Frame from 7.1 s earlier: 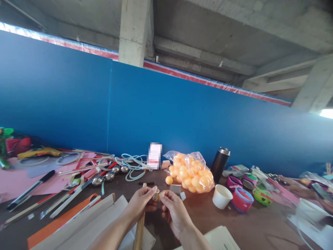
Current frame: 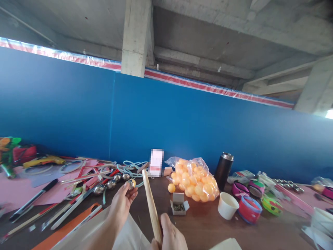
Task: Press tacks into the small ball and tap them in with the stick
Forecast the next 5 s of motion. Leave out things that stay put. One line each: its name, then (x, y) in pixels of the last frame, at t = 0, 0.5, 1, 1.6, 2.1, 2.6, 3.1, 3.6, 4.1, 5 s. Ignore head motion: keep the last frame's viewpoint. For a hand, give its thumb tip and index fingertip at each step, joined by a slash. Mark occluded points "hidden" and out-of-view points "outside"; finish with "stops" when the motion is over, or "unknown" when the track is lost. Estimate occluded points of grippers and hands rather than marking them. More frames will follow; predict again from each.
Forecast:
small orange ball studded with metal tacks: (132, 184) (129, 185) (128, 186) (130, 186) (136, 186) (152, 196) (153, 199) (154, 202) (155, 204) (156, 205)
small hammer with wooden handle: hidden hidden (147, 212) (152, 215) (150, 218) (153, 221) (155, 217) (153, 232) stops
left hand: (129, 184)/(130, 183) (127, 184)/(128, 185) (127, 185)/(128, 186) (128, 185)/(129, 186) (135, 184)/(136, 186) (150, 191)/(154, 193) (150, 193)/(155, 194) (152, 195)/(155, 202) (155, 198)/(158, 205) (156, 197)/(158, 206)

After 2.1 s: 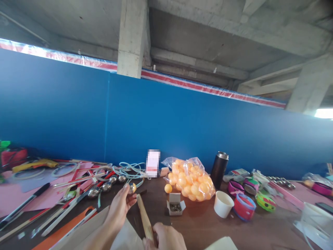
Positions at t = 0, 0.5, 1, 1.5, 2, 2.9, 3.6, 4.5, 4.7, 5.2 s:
small orange ball studded with metal tacks: (132, 187) (148, 198) (149, 200) (150, 203) (151, 205) (151, 206) (152, 206) (151, 205) (150, 203) (154, 202)
small hammer with wooden handle: (145, 219) (149, 222) (151, 219) (148, 235) stops
left hand: (131, 186)/(132, 187) (146, 192)/(150, 194) (146, 194)/(152, 195) (148, 196)/(151, 203) (151, 199)/(154, 206) (151, 198)/(154, 207) (153, 197)/(155, 208) (152, 198)/(154, 206) (150, 196)/(154, 202) (152, 198)/(157, 199)
right hand: (153, 240)/(154, 239) (154, 235)/(153, 238) (155, 233)/(154, 231) (159, 217)/(159, 227) (175, 203)/(176, 205) (176, 207)/(176, 208) (176, 206)/(176, 208) (176, 199)/(175, 203) (170, 199)/(170, 204) (158, 207)/(158, 208)

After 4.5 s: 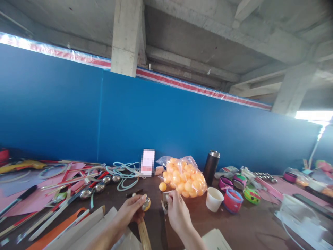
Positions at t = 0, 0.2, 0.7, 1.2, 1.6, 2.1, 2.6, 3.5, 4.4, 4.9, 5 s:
left hand: (147, 196)/(149, 204) (145, 194)/(148, 200) (147, 196)/(152, 197) (149, 197)/(154, 204) (147, 197)/(154, 205) (147, 198)/(153, 206) (148, 198)/(154, 207) (147, 198)/(153, 208) (151, 201)/(156, 210) (152, 202)/(156, 211) (153, 202)/(156, 213)
right hand: (170, 196)/(169, 200) (165, 196)/(164, 201) (153, 204)/(153, 205) (155, 202)/(154, 205) (156, 202)/(155, 208) (156, 202)/(155, 207) (156, 202)/(155, 208) (155, 203)/(155, 208) (153, 205)/(155, 208) (152, 205)/(154, 202) (152, 205)/(154, 202)

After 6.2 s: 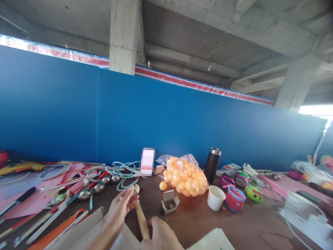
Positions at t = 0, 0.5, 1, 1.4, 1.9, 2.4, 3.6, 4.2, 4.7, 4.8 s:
small orange ball studded with metal tacks: (135, 190) (126, 187) (126, 188) (125, 188) (126, 188) (126, 187) (127, 188) (130, 189) (133, 189) (133, 190)
small hammer with wooden handle: (142, 219) (149, 200) (141, 210) (144, 207) (148, 203) (147, 203) (151, 207) (148, 213) (147, 229) (147, 229)
left hand: (134, 190)/(135, 188) (124, 187)/(125, 187) (124, 188)/(125, 187) (123, 189)/(125, 188) (124, 189)/(126, 187) (124, 189)/(126, 187) (127, 189)/(128, 187) (128, 190)/(129, 188) (132, 190)/(132, 188) (132, 190)/(133, 188)
right hand: (150, 241)/(148, 231) (155, 232)/(152, 205) (154, 244)/(147, 224) (157, 242)/(149, 223) (158, 238)/(151, 220) (159, 237)/(152, 220) (160, 237)/(155, 223) (156, 239)/(153, 230) (155, 222)/(155, 224) (170, 204)/(168, 208)

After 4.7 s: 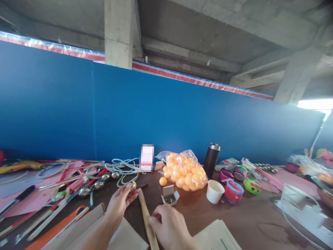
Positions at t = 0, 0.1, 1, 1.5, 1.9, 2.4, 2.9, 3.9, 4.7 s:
small orange ball studded with metal tacks: (133, 185) (133, 186) (135, 187) (137, 188) (145, 191) (149, 196) (149, 197) (150, 199) (149, 201)
left hand: (131, 186)/(132, 184) (132, 186)/(133, 184) (136, 187)/(137, 185) (137, 187)/(138, 185) (144, 190)/(146, 188) (147, 194)/(152, 193) (147, 193)/(152, 193) (149, 193)/(152, 198) (148, 194)/(152, 198)
right hand: (155, 217)/(156, 218) (170, 198)/(168, 202) (173, 198)/(173, 201) (172, 188)/(172, 191) (163, 189)/(165, 192) (158, 195)/(157, 198) (157, 197)/(157, 198) (156, 199)/(155, 200) (155, 201)/(155, 202)

